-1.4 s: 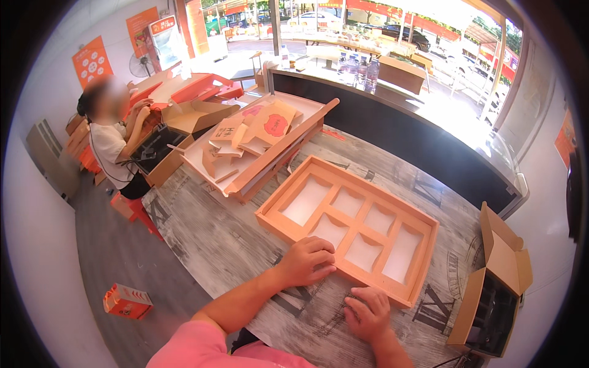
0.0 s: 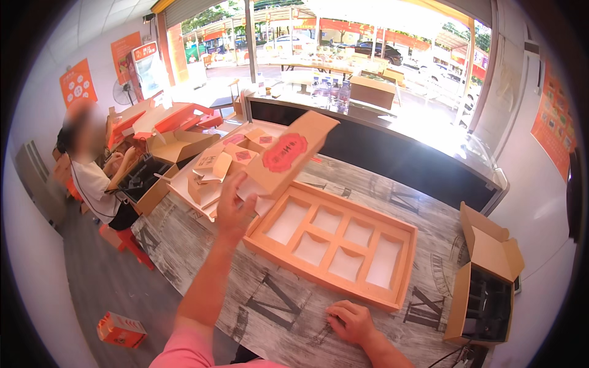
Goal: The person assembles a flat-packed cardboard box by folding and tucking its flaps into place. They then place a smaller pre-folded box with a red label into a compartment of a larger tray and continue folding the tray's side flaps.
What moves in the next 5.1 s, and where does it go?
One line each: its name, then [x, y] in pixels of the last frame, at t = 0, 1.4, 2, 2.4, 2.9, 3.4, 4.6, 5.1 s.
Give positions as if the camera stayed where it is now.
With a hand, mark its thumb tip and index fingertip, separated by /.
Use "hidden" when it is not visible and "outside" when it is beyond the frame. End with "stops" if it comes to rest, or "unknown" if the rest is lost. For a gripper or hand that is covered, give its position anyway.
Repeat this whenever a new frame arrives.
long cardboard box with red label: [283, 156] [334, 249] [330, 251] [328, 247] [331, 247] [337, 244] stops
left hand: [255, 197]/[244, 175] [304, 288]/[311, 269] [302, 283]/[308, 273] [295, 284]/[303, 262] [308, 300]/[314, 268] [308, 288]/[314, 273] [308, 289]/[317, 266] [308, 287]/[316, 265]
right hand: [329, 318]/[330, 312] [331, 287]/[337, 265] [327, 290]/[336, 267] [320, 311]/[336, 271] [333, 303]/[342, 271] [334, 291]/[338, 279] [333, 293]/[335, 278] [330, 295]/[340, 270]

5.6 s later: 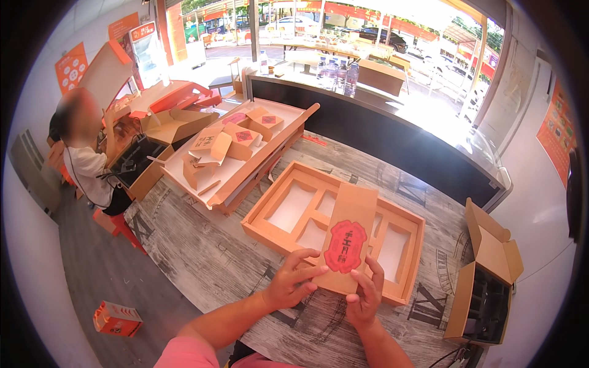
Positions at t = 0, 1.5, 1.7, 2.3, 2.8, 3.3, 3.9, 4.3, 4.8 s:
long cardboard box with red label: [347, 243] [324, 269] [336, 289] [315, 302] [316, 305] [318, 310] [316, 312] [314, 309] [312, 307]
left hand: [318, 287]/[326, 266] [290, 285]/[320, 265] [296, 292]/[332, 292] [312, 279]/[316, 265] [315, 283]/[309, 255] [321, 296]/[325, 267] [320, 293]/[327, 280] [316, 285]/[321, 270] [311, 279]/[313, 266]
right hand: [348, 299]/[351, 270] [333, 302]/[360, 269] [362, 303]/[379, 257] [328, 294]/[342, 273] [334, 292]/[347, 275] [344, 290]/[350, 284] [344, 290]/[351, 287] [331, 297]/[341, 284] [327, 299]/[339, 275]

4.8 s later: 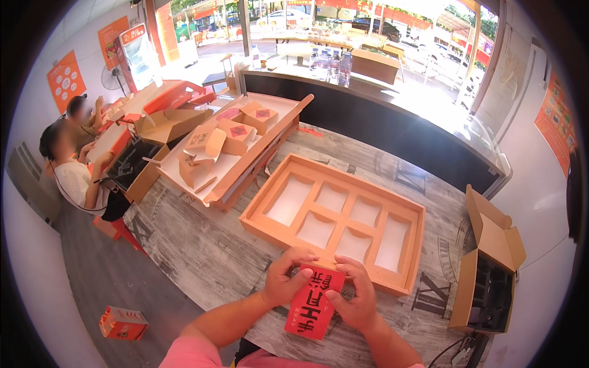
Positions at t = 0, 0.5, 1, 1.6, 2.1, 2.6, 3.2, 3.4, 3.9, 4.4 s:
long cardboard box with red label: [314, 300] [320, 289] [349, 254] [312, 247] [318, 242] [331, 245] [325, 246] [324, 243] [291, 208] [291, 192]
left hand: [311, 272]/[312, 258] [304, 274]/[308, 237] [306, 272]/[301, 231] [268, 234]/[266, 222] [303, 262]/[300, 236] [315, 300]/[321, 246] [316, 296]/[314, 243] [319, 288]/[311, 239] [273, 233]/[271, 208] [280, 216]/[273, 197]
right hand: [328, 291]/[339, 266] [332, 285]/[347, 259] [384, 256]/[394, 250] [329, 289]/[340, 281] [319, 290]/[320, 278] [322, 286]/[326, 264] [317, 285]/[319, 264] [317, 287]/[318, 266] stops

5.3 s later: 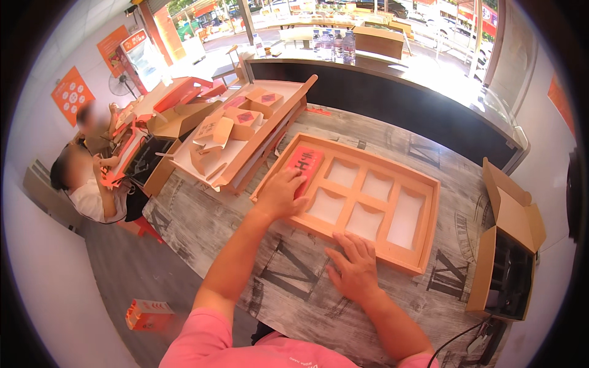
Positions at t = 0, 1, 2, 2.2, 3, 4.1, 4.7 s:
small cardboard box with red diamond: [214, 132] [214, 132] [368, 229] [371, 235] [337, 251] [327, 271] [323, 269]
left hand: [305, 196]/[302, 171] [215, 148]/[214, 148] [341, 267]/[333, 260] [340, 289]/[336, 269] [325, 279]/[324, 224] [322, 244]/[319, 248] [323, 245]/[324, 230]
right hand: [332, 267]/[330, 251] [332, 267]/[331, 251] [380, 255]/[371, 224] [368, 251]/[362, 233] [347, 269]/[370, 222] [338, 264]/[351, 245] [344, 257]/[351, 244]

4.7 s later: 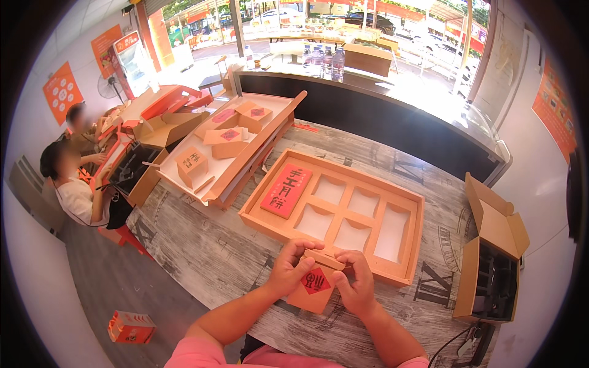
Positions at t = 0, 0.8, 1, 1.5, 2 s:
left hand: [312, 261]/[313, 246] [309, 256]/[315, 249] [306, 253]/[315, 248] [311, 259]/[315, 252] [314, 264]/[317, 258]
right hand: [333, 272]/[340, 259] [333, 274]/[336, 266] [326, 276]/[334, 264] [324, 279]/[333, 270] [326, 275]/[330, 266]

